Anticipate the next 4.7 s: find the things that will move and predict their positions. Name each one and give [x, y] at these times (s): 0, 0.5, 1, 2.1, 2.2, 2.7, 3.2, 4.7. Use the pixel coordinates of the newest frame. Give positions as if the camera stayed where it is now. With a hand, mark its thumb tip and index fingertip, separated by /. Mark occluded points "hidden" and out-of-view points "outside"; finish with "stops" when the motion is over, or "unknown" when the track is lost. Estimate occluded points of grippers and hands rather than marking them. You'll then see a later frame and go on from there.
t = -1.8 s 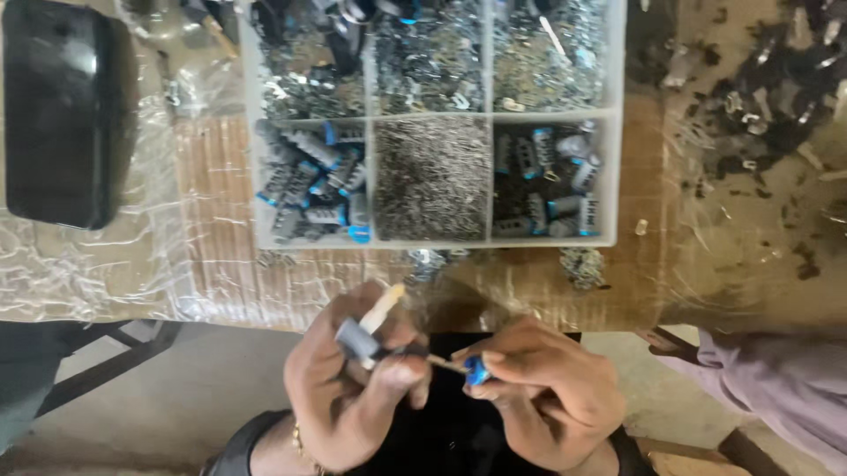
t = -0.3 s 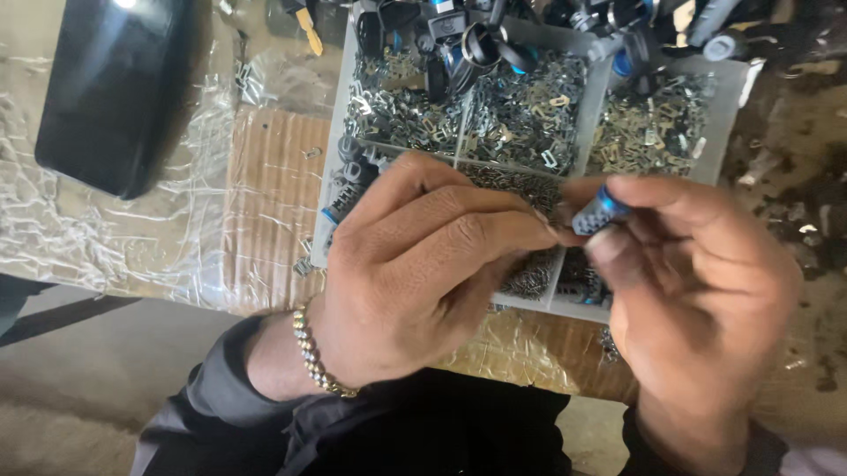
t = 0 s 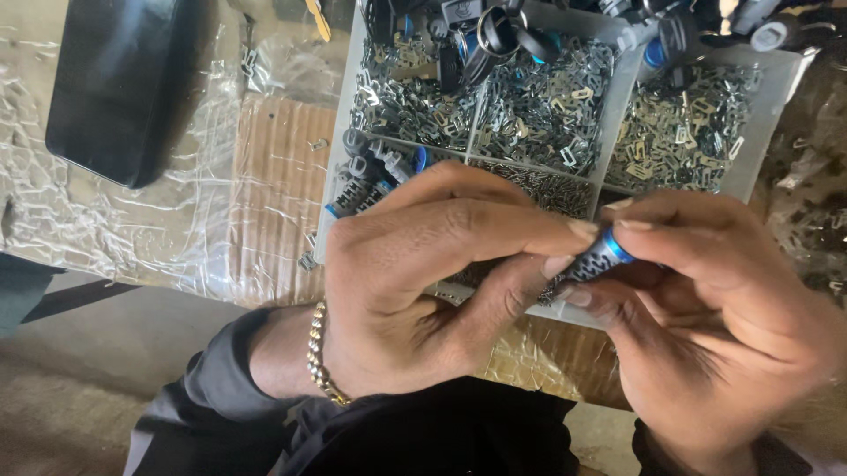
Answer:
grey lock cylinder with blue cap: [597, 257] [607, 240] [596, 259] [616, 230] [603, 240] [602, 269] [614, 232] [573, 275]
left hand: [552, 251]/[574, 225] [556, 266]/[553, 238] [566, 274]/[552, 249] [537, 250]/[547, 220] [543, 254]/[560, 211] [546, 266]/[546, 238] [543, 237]/[525, 196] [516, 262]/[496, 212]
right hand: [594, 267]/[633, 216] [596, 264]/[648, 209] [585, 269]/[630, 237] [592, 251]/[641, 202] [592, 252]/[638, 217] [584, 270]/[648, 233] [590, 262]/[645, 206] [565, 276]/[619, 227]

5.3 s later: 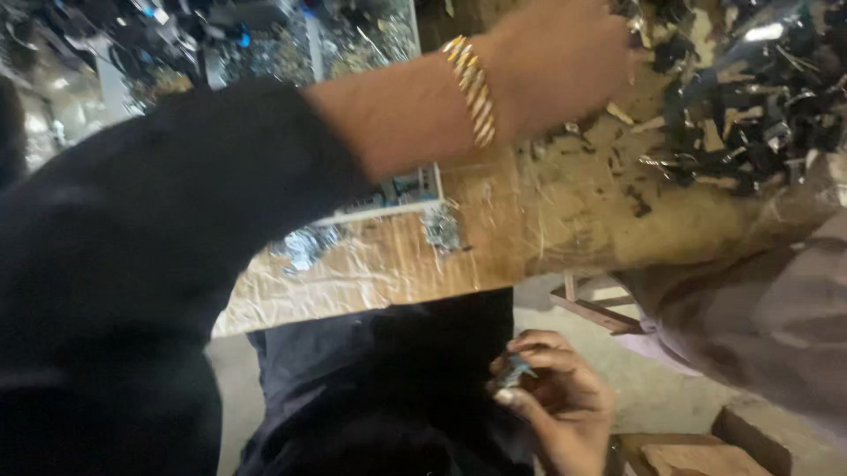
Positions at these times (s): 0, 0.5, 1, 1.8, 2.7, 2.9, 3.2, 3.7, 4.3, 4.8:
grey lock cylinder with blue cap: [512, 372] [500, 336] [577, 262] [480, 375] [424, 356] [403, 353] [338, 367] [388, 351] [396, 362] [394, 353]
left hand: [607, 87]/[598, 80] [208, 317]/[227, 280] [442, 303]/[458, 268] [335, 383]/[329, 379] [375, 357]/[355, 337] [348, 368]/[324, 349] [253, 352]/[207, 317] [251, 364]/[237, 360] [345, 356]/[327, 338] [306, 350]/[298, 317]
right hand: [505, 395]/[529, 362] [494, 365]/[519, 323] [564, 286]/[607, 255] [477, 408]/[491, 360] [424, 379]/[430, 335] [403, 384]/[409, 349] [342, 394]/[337, 341] [385, 378]/[391, 321] [398, 391]/[402, 344] [393, 382]/[394, 333]

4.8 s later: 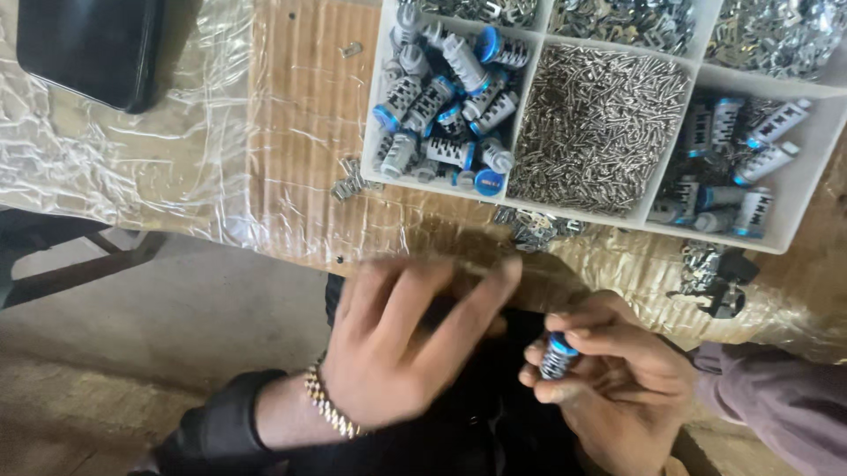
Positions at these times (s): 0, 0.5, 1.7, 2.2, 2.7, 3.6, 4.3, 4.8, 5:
grey lock cylinder with blue cap: [557, 357] [586, 370] [630, 403] [589, 364] [523, 355] [564, 380] [544, 352] [752, 409] [785, 411]
bunch of black-headed keys: [727, 283] [727, 283] [727, 283] [727, 283] [727, 283] [727, 283] [727, 283] [727, 283] [753, 287]
left hand: [471, 327]/[488, 296] [571, 383]/[581, 375] [568, 351]/[608, 323] [570, 382]/[603, 366] [418, 285]/[385, 219] [529, 367]/[545, 351] [522, 378]/[543, 361] [660, 347]/[677, 311] [708, 322]/[713, 312]
right hand: [542, 384]/[571, 340] [572, 389]/[600, 350] [610, 424]/[651, 395] [578, 390]/[603, 354] [518, 389]/[536, 337] [570, 402]/[587, 358] [534, 374]/[553, 335] [757, 419]/[764, 397] [790, 418]/[807, 402]

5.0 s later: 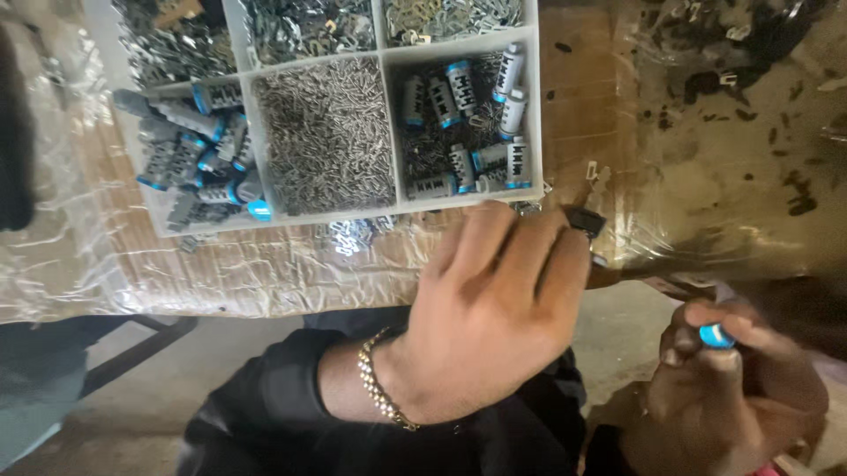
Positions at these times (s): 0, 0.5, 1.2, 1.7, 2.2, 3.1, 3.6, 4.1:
grey lock cylinder with blue cap: [715, 337] [432, 344] [403, 356] [361, 367] hidden hidden hidden hidden
bunch of black-headed keys: [585, 225] [245, 394] [289, 332] [399, 367] hidden hidden hidden hidden
grey lock cylinder with blue cap: hidden hidden hidden hidden hidden [499, 94] [393, 106] [423, 127]
left hand: [552, 271]/[549, 261] [329, 381]/[329, 356] [335, 382]/[302, 348] [268, 427]/[282, 388] [329, 157]/[317, 126] [318, 142]/[311, 118] [339, 148]/[301, 124] [368, 152]/[335, 124]
right hand: [721, 343]/[734, 323] [447, 351]/[436, 323] [423, 355]/[417, 321] [385, 310]/[395, 242] [476, 110]/[471, 74] [535, 110]/[497, 58] [387, 128]/[384, 40] [426, 159]/[426, 98]

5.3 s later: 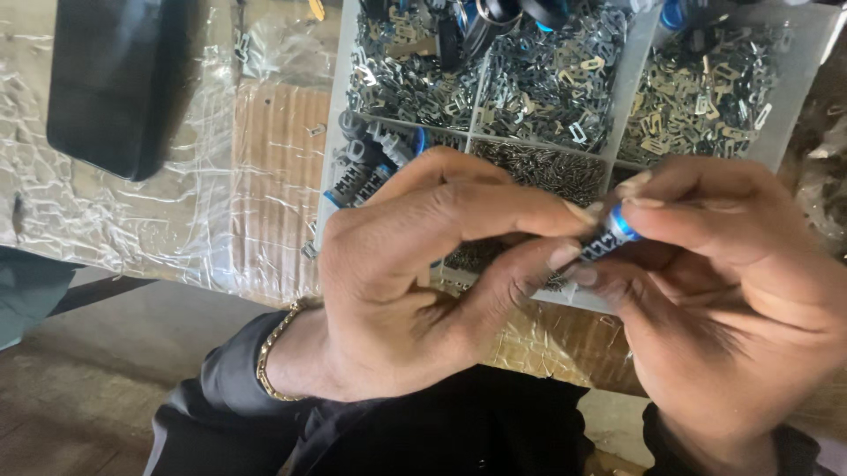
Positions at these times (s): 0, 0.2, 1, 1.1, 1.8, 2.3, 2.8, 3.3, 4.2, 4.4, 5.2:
grey lock cylinder with blue cap: [609, 235] [610, 241] [600, 247] [602, 247] [631, 208] [606, 231] [592, 242] [602, 244] [617, 229] [601, 239] [658, 249]
left hand: [553, 254]/[555, 221] [568, 266]/[560, 232] [554, 263]/[529, 247] [551, 265]/[526, 249] [552, 241]/[548, 214] [540, 257]/[560, 225] [542, 262]/[547, 247] [562, 246]/[534, 218] [552, 249]/[544, 231] [541, 255]/[538, 235] [454, 196]/[447, 182]
right hand: [606, 252]/[643, 200] [599, 256]/[639, 214] [597, 254]/[628, 216] [594, 261]/[629, 222] [606, 233]/[670, 163] [597, 254]/[645, 205] [580, 263]/[620, 219] [582, 261]/[631, 214] [603, 258]/[656, 204] [593, 261]/[637, 215] [635, 287]/[721, 218]

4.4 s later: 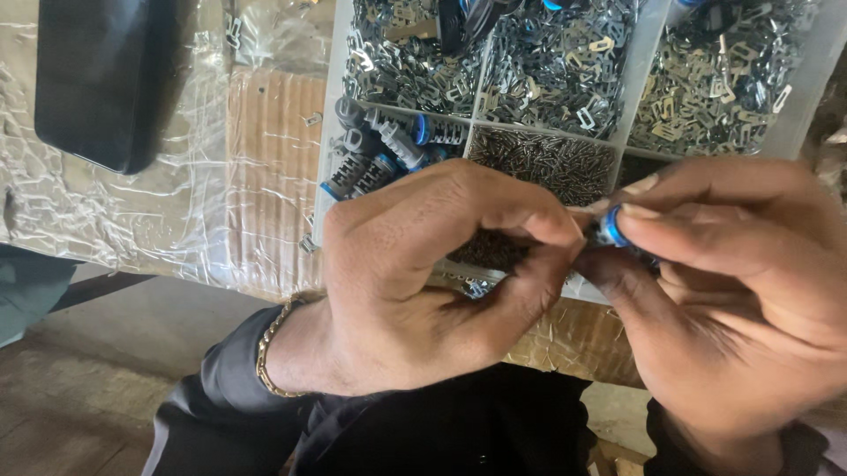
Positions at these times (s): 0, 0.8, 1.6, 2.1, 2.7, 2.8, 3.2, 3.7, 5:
grey lock cylinder with blue cap: [609, 229] [671, 239] [635, 440] outside [662, 441] [603, 449] outside [554, 417] [515, 390]
bunch of black-headed keys: hidden hidden hidden [732, 390] [688, 347] stops
left hand: [547, 246]/[544, 225] [456, 186]/[448, 170] outside [632, 390]/[688, 378] [283, 347]/[281, 343] [287, 356]/[286, 350] [581, 370]/[618, 317] [525, 425]/[544, 428] [479, 402]/[492, 394]
right hand: [600, 252]/[647, 204] [645, 278]/[738, 205] [608, 452]/[653, 441] outside [640, 455]/[703, 420] outside/[644, 443] outside/[667, 475] [544, 436]/[568, 396] [502, 414]/[525, 374]

